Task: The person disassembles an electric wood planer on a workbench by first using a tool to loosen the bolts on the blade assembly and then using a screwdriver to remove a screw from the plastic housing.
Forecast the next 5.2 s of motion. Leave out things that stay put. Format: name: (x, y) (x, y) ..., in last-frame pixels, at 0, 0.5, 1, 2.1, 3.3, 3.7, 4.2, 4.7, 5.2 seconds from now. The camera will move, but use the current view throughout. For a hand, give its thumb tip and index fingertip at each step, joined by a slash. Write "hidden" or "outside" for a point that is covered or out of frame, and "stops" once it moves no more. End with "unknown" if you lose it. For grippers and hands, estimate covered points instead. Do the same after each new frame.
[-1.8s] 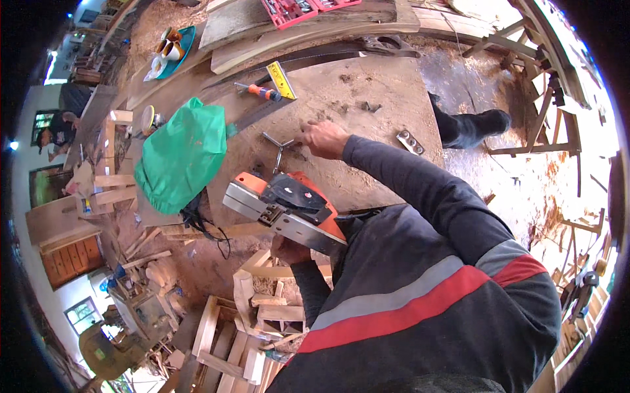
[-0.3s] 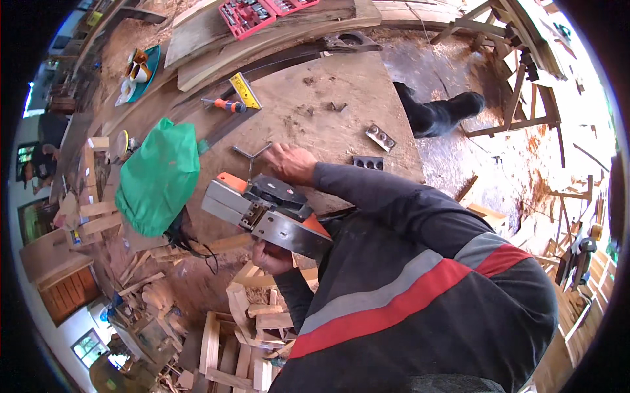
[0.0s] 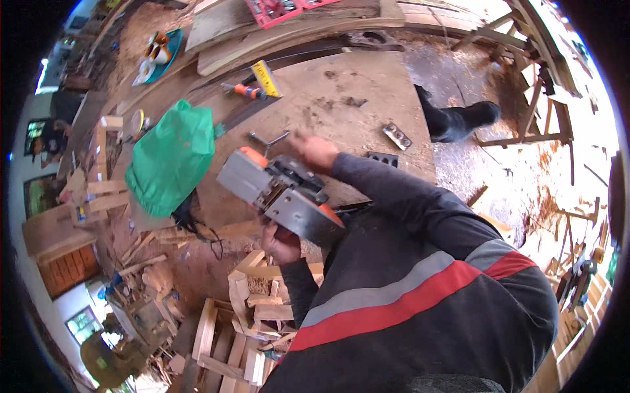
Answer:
orange electric wood planer: (283, 196) (314, 165) (325, 152) (316, 147) stops
black three-hole blade clamp plate: (382, 158) (382, 158) (377, 160) (381, 167) (425, 148) (428, 125) (366, 121) (259, 208) (219, 203)
left hand: (269, 225)/(263, 207) (311, 188)/(272, 168) (316, 159)/(276, 142) (383, 152)/(378, 141) (365, 91)/(361, 89) (378, 93)/(374, 90) (348, 117)/(369, 108) (263, 204)/(272, 192) (206, 196)/(216, 190)
right hand: (293, 155)/(287, 144) (397, 98)/(389, 104) (383, 169)/(385, 152) (419, 143)/(416, 144) (424, 132)/(423, 142) (432, 114)/(430, 128) (349, 119)/(352, 108) (270, 212)/(245, 195) (327, 187)/(307, 161)

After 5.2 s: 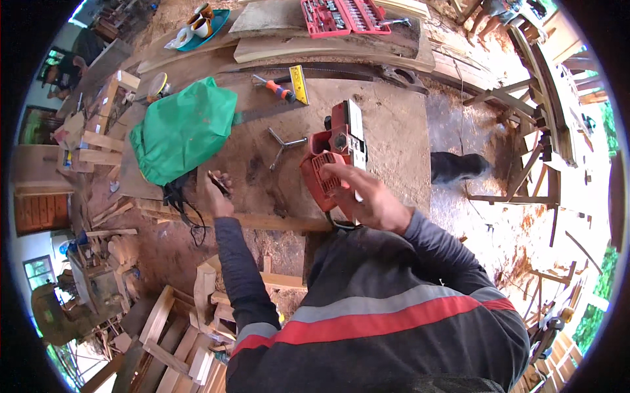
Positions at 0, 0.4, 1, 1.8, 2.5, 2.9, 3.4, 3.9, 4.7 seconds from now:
orange electric wood planer: (337, 157) (337, 157) (342, 157) (393, 166) (400, 175) (393, 173) (385, 178) (397, 169) (376, 165)
black three-hole blade clamp plate: (219, 184) (229, 168) stops
left hand: (209, 173)/(220, 170) (239, 161)/(221, 160) (323, 180)/(328, 173) (396, 204)/(402, 191) (370, 218)/(366, 211) (385, 179)/(375, 162) (368, 151)/(363, 154) (388, 157)/(353, 153) (389, 197)/(372, 198)
right hand: (344, 193)/(336, 164) (408, 157)/(409, 146) (350, 199)/(360, 190) (449, 193)/(438, 195) (430, 171)/(439, 150) (418, 174)/(430, 154) (404, 206)/(404, 194) (467, 175)/(462, 171) (338, 27)/(336, 28)

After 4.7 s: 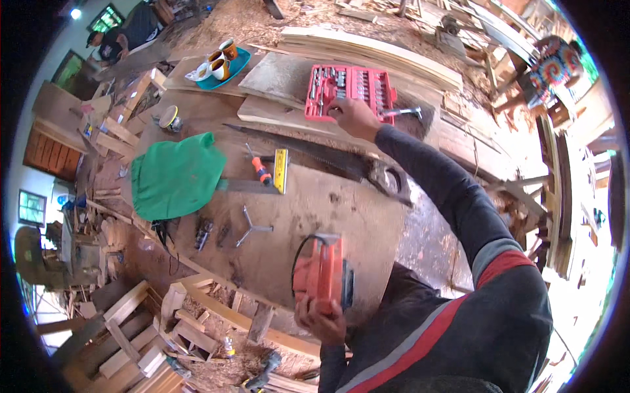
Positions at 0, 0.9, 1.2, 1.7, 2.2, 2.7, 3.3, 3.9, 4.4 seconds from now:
orange electric wood planer: (323, 275) (315, 273) (316, 274) (313, 269) (331, 278) (326, 284) stops
orange-handled screwdriver: (260, 168) (260, 168) (260, 168) (265, 166) (388, 282) (382, 278) (384, 272) (382, 266) (381, 261)
left hand: (333, 301)/(313, 299) (328, 293)/(307, 298) (332, 294)/(310, 299) (327, 285)/(304, 277) (336, 291)/(315, 265) (330, 269)/(341, 261) (330, 269)/(343, 263) (329, 265)/(346, 249) (366, 266)/(373, 256)
right hand: (332, 111)/(332, 111) (370, 84)/(374, 87) (301, 140)/(307, 138) (273, 172)/(276, 171) (394, 289)/(389, 280) (387, 286)/(379, 278) (388, 268)/(384, 280) (394, 262)/(390, 260) (393, 268)/(394, 254)

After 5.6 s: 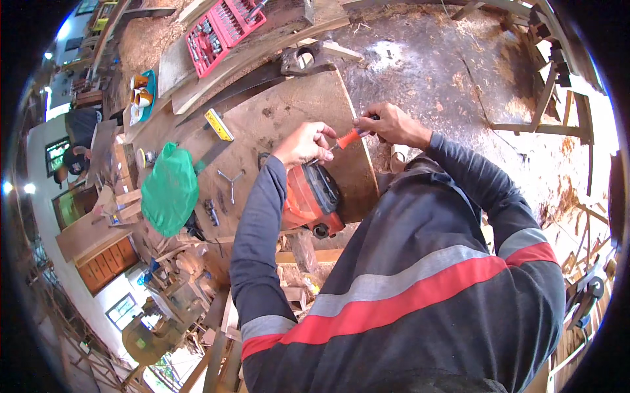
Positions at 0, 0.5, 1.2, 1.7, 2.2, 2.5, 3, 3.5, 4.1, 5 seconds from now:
left hand: (330, 156)/(334, 138) (329, 153)/(333, 136) (318, 158)/(320, 142) (327, 148)/(330, 140) (330, 151)/(331, 141) (331, 150)/(333, 141) (331, 150)/(335, 141) (332, 150)/(339, 132) (333, 157)/(337, 131) (331, 154)/(336, 136)
right hand: (357, 123)/(366, 128) (358, 120)/(365, 125) (352, 130)/(359, 131) (366, 130)/(368, 124) (361, 121)/(366, 123) (363, 122)/(369, 125) (363, 122)/(371, 125) (361, 125)/(365, 121) (362, 122)/(368, 126) (362, 136)/(365, 124)

